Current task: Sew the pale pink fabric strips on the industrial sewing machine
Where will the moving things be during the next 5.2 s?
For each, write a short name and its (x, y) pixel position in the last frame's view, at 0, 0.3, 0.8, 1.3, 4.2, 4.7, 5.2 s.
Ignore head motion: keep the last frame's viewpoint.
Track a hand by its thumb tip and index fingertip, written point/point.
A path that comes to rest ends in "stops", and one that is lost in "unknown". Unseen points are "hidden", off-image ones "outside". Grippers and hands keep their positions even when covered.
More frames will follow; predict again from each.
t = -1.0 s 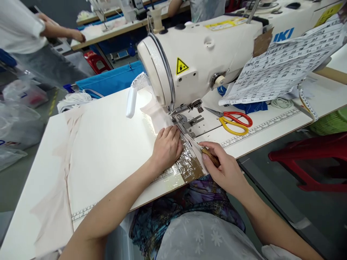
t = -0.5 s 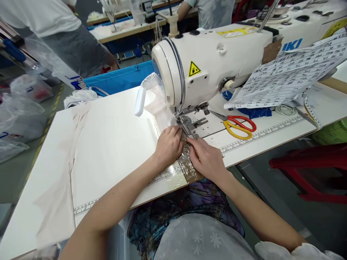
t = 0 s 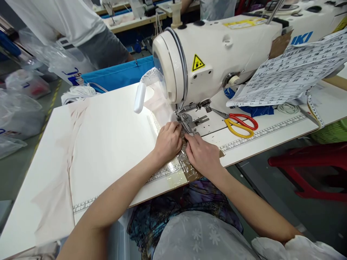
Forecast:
pale pink fabric strip: (67, 166) (67, 166) (67, 166) (67, 166) (67, 166) (69, 171) (130, 142)
wooden-handled awl: (188, 140) (186, 140) (223, 192) (196, 192) (197, 198) hidden hidden
pale pink elastic tape: (189, 134) (189, 133) (205, 156) (207, 158) (200, 174) (198, 169) (193, 159)
left hand: (179, 135)/(182, 126) (176, 132)/(180, 125) (173, 129)/(174, 119) (175, 230)/(173, 232) (103, 236)/(112, 225) (47, 201)/(52, 207) (166, 182)/(165, 183)
right hand: (188, 143)/(185, 135) (188, 144)/(185, 134) (219, 189)/(213, 188) (189, 191)/(183, 188) (193, 202)/(190, 195) unknown

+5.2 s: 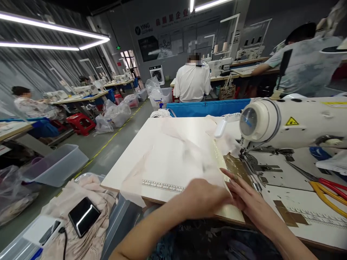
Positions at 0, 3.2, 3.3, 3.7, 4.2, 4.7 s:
pale pink fabric strip: (194, 155) (263, 211) (263, 212) (267, 209) (265, 203) (264, 206)
wooden-handled awl: hidden outside outside outside outside (310, 246)
left hand: (228, 202)/(223, 204) (253, 181)/(250, 170) (253, 181)/(250, 170) (253, 183)/(250, 171) (253, 181)/(250, 170) (250, 175)/(248, 168)
right hand: (231, 179)/(220, 170) outside outside outside (310, 259)/(290, 256) (293, 235)/(275, 228)

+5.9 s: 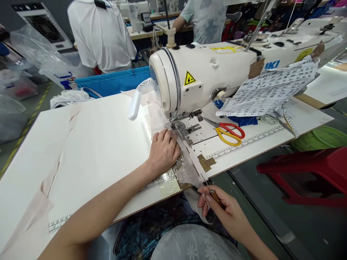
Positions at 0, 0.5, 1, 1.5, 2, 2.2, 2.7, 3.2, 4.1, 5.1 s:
pale pink fabric strip: (189, 168) (185, 165) (188, 164) (184, 182) (188, 170) (187, 169) (186, 169) (186, 168) (198, 175) (199, 183)
wooden-handled awl: (213, 194) (205, 187) (209, 190) (211, 207) (191, 146) (187, 143) (186, 143) (185, 142) (218, 212) (214, 189)
left hand: (178, 144)/(177, 134) (180, 148)/(179, 138) (178, 144)/(178, 135) (170, 134)/(173, 134) (175, 130)/(171, 135) (174, 130)/(171, 135) (172, 131)/(171, 132) (171, 131)/(172, 134) (176, 144)/(179, 138) (171, 145)/(178, 136)
right hand: (205, 192)/(199, 194) (198, 186)/(191, 186) (200, 189)/(192, 187) (205, 208)/(186, 199) (193, 148)/(187, 143) (189, 145)/(184, 139) (187, 144)/(182, 139) (186, 144)/(183, 140) (217, 210)/(205, 205) (207, 190)/(200, 190)

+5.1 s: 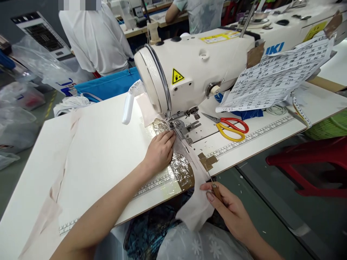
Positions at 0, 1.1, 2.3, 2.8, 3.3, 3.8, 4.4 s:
pale pink fabric strip: (200, 184) (189, 170) (175, 176) (181, 170) (178, 159) (177, 158) (176, 156)
wooden-handled awl: (215, 190) (201, 160) (178, 175) (200, 167) (189, 146) (187, 145) (185, 145)
left hand: (169, 145)/(176, 136) (168, 140)/(176, 137) (176, 138)/(175, 136) (171, 131)/(170, 136) stops
right hand: (207, 192)/(201, 191) (199, 162)/(192, 161) (179, 176)/(166, 169) (203, 172)/(199, 178) (189, 147)/(185, 143) (187, 146)/(184, 141) (186, 146)/(183, 142)

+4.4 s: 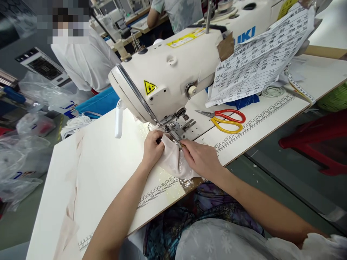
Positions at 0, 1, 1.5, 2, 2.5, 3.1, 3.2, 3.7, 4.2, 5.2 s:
pale pink fabric strip: (176, 159) (175, 158) (176, 162) (187, 174) (188, 177) (186, 171) (185, 170) (185, 168) (184, 169) (177, 160)
wooden-handled awl: (182, 147) (181, 145) (182, 146) (215, 186) (219, 186) (209, 181) (208, 179) (201, 173) (196, 171) (189, 168)
left hand: (166, 137)/(166, 140) (163, 139)/(164, 139) (163, 143)/(172, 140) (171, 149)/(177, 141) (172, 152)/(177, 140) (171, 150)/(174, 137) (171, 149)/(174, 137) (172, 150)/(174, 138) (174, 152)/(175, 139) (175, 151)/(177, 140)
right hand: (183, 148)/(181, 144) (183, 147)/(180, 144) (187, 149)/(183, 144) (220, 188)/(209, 186) (217, 187)/(207, 185) (214, 181)/(200, 179) (214, 180)/(200, 178) (208, 175)/(195, 172) (204, 173)/(190, 171) (195, 171)/(184, 169)

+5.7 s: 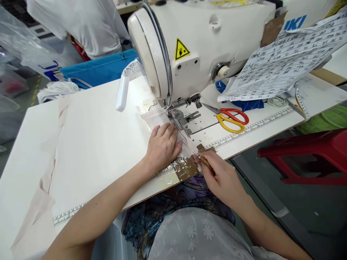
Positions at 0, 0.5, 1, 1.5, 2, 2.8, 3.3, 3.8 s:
pale pink fabric strip: (163, 123) (158, 118) (154, 114) (152, 112) (150, 109) (149, 104) (146, 111) (146, 111)
wooden-handled awl: (203, 160) (212, 157) (212, 155) (212, 157) (184, 147) (174, 140) (177, 149) (174, 152)
pale pink elastic tape: (194, 149) (199, 159) (197, 158) (197, 157) (183, 136) (179, 132) (178, 138) hidden
left hand: (180, 140)/(179, 129) (178, 139)/(179, 129) (178, 141)/(179, 130) (176, 140)/(177, 128) (172, 135)/(174, 126) (168, 131)/(172, 123) (151, 147)/(155, 138) (24, 219)/(34, 219)
right hand: (204, 163)/(194, 160) (211, 159)/(202, 159) (210, 159)/(202, 153) (207, 156)/(203, 148) (181, 146)/(176, 142) (179, 141)/(174, 134) (179, 154)/(171, 140) (178, 156)/(167, 139)

